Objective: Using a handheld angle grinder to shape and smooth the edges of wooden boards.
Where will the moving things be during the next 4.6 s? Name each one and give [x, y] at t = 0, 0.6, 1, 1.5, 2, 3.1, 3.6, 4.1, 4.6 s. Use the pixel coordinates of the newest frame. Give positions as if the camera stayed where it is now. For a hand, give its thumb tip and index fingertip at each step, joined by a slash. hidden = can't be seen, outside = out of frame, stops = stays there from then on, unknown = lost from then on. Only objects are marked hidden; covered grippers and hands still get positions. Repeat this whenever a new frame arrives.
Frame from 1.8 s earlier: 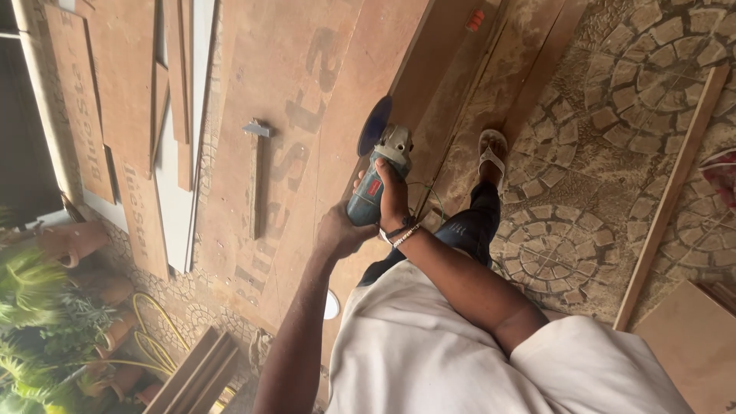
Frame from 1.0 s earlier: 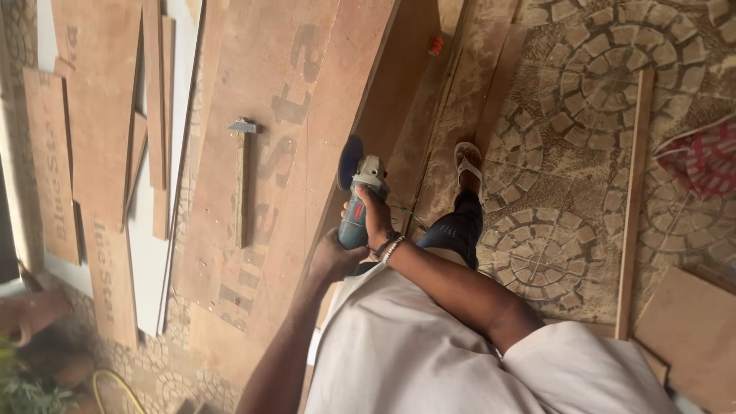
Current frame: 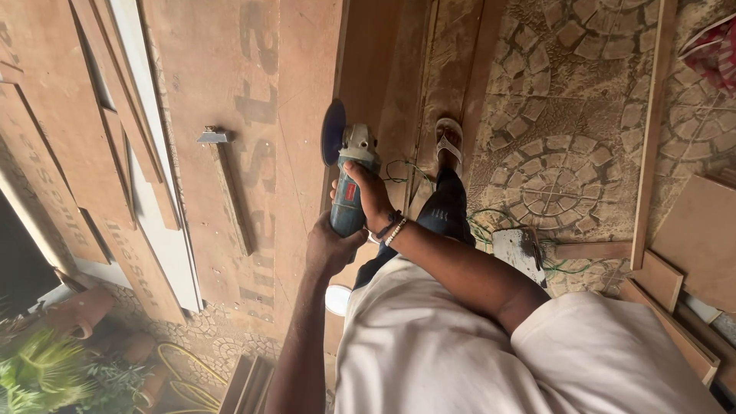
teal angle grinder with sanding disc: [351, 170] [346, 183] [346, 203] [348, 187] [349, 183] [353, 168] [358, 142] [408, 156] [364, 180]
left hand: [364, 233]/[348, 220] [358, 245]/[341, 231] [360, 261]/[342, 248] [362, 250]/[344, 238] [363, 249]/[345, 232] [367, 232]/[348, 220] [372, 210]/[346, 193] [408, 222]/[383, 202] [400, 256]/[366, 230]
right hand: [348, 164]/[342, 170] [346, 178]/[340, 183] [346, 194]/[340, 200] [347, 182]/[342, 187] [348, 177]/[341, 182] [351, 160]/[343, 168] [361, 131]/[350, 141] [419, 148]/[401, 153] [373, 190]/[367, 176]

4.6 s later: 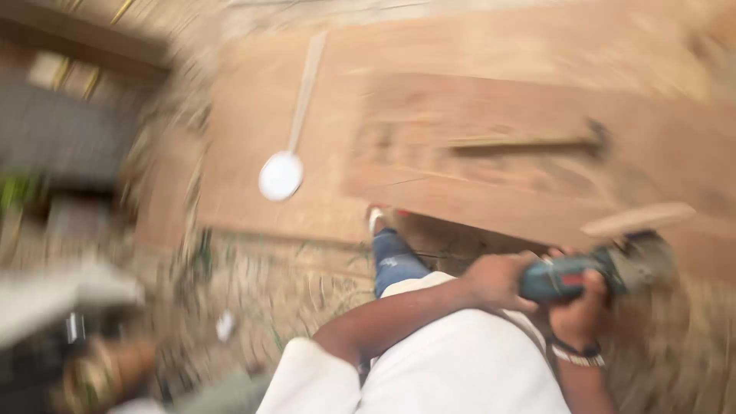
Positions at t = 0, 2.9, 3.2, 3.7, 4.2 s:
teal angle grinder with sanding disc: [600, 267] [440, 175] [465, 193] [528, 216] [600, 277]
right hand: [593, 276]/[573, 254] [401, 156]/[397, 154] [467, 195]/[462, 183] [535, 215]/[528, 202] [624, 271]/[606, 254]

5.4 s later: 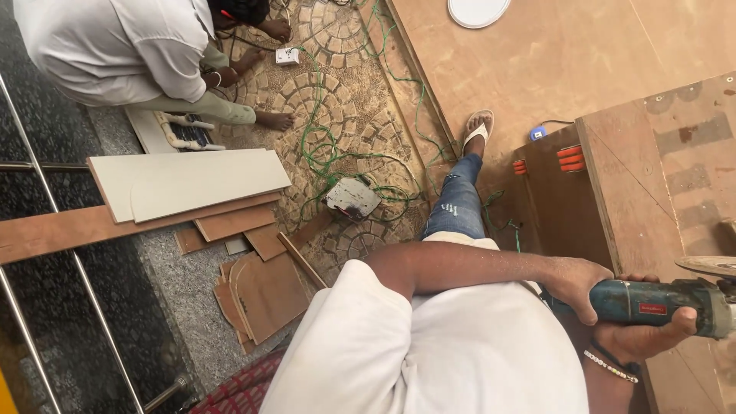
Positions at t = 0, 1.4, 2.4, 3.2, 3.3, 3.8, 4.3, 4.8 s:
teal angle grinder with sanding disc: [661, 306] [685, 328] [716, 352] [576, 393] [581, 391] [608, 392] [609, 398] [605, 390]
left hand: [584, 323]/[606, 299] [595, 340]/[627, 310] [598, 340]/[624, 312] [531, 357]/[557, 344] [538, 364]/[567, 346] [568, 366]/[593, 353] [572, 379]/[593, 359] [570, 373]/[592, 354]
right hand: [687, 315]/[692, 285] [708, 343]/[703, 310] [735, 381]/[703, 332] [582, 413]/[582, 379] [588, 411]/[586, 377] [605, 407]/[609, 377] stops

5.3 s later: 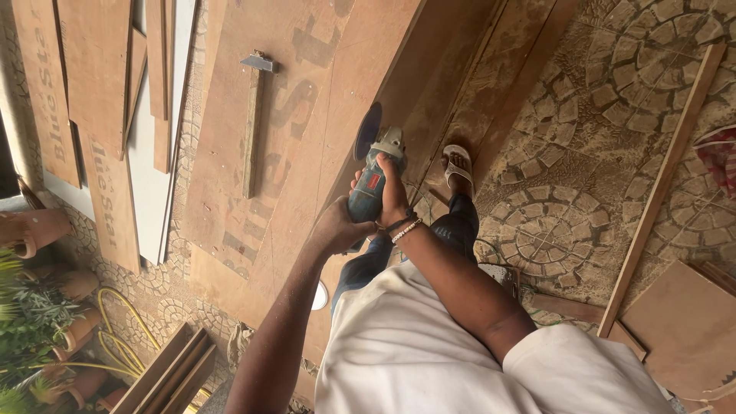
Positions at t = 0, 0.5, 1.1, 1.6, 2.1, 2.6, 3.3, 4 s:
teal angle grinder with sanding disc: [374, 169] [368, 171] [362, 186] [368, 175] [366, 181] [365, 180] [371, 165] [383, 154]
left hand: [375, 227]/[356, 207] [363, 231]/[348, 211] [356, 247]/[342, 227] [364, 237]/[348, 218] [360, 239]/[345, 219] [358, 241]/[343, 221] [364, 227]/[350, 205] [376, 213]/[361, 193]
right hand: [384, 153]/[368, 164] [378, 159]/[362, 169] [368, 175]/[353, 184] [375, 163]/[359, 173] [372, 170]/[356, 178] [371, 172]/[356, 179] [377, 155]/[362, 162] [389, 141]/[373, 149]

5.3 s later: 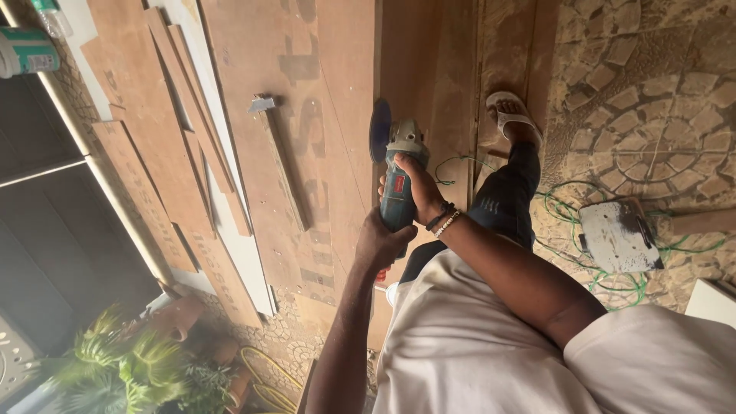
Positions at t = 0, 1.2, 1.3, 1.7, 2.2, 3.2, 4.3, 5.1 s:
teal angle grinder with sanding disc: [399, 169] [397, 211] [393, 207] [397, 214] [398, 205] [396, 188] [394, 213] [389, 247]
left hand: [412, 234]/[394, 217] [413, 272]/[395, 254] [412, 265]/[394, 250] [415, 269]/[395, 255] [416, 264]/[395, 250] [412, 253]/[393, 239] [410, 275]/[390, 260] [405, 305]/[387, 291]
right hand: [400, 160]/[390, 169] [396, 204]/[386, 207] [392, 196]/[383, 202] [396, 200]/[386, 206] [398, 194]/[388, 201] [395, 180]/[385, 188] [392, 203]/[383, 211] [388, 239]/[380, 244]

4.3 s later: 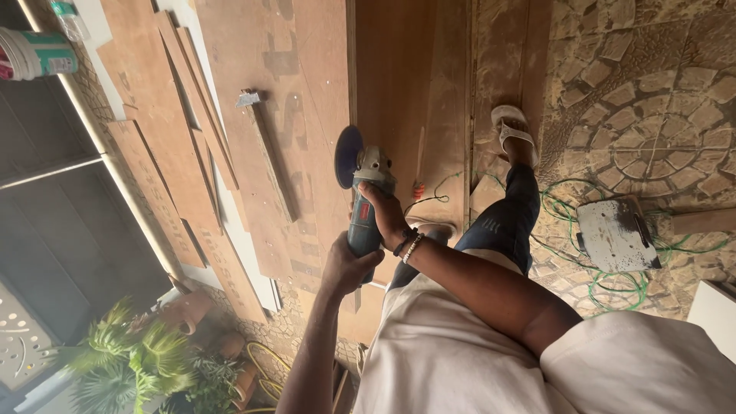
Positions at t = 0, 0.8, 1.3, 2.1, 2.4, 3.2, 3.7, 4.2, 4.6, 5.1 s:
teal angle grinder with sanding disc: [367, 195] [364, 230] [371, 238] [376, 233] [372, 227] [373, 212] [371, 210] [373, 205] [372, 181] [379, 243]
left hand: [380, 256]/[364, 242] [377, 286]/[362, 273] [384, 289]/[369, 278] [387, 280]/[372, 268] [386, 277]/[372, 267] [384, 266]/[371, 257] [383, 263]/[367, 254] [385, 261]/[370, 251] [382, 242]/[368, 232] [392, 301]/[379, 282]
right hand: [363, 186]/[357, 194] [362, 221]/[357, 227] [367, 228]/[360, 236] [372, 219]/[366, 222] [370, 213]/[364, 220] [371, 202]/[367, 209] [371, 199]/[366, 208] [372, 194]/[366, 203] [371, 168]/[365, 180] [381, 237]/[374, 244]

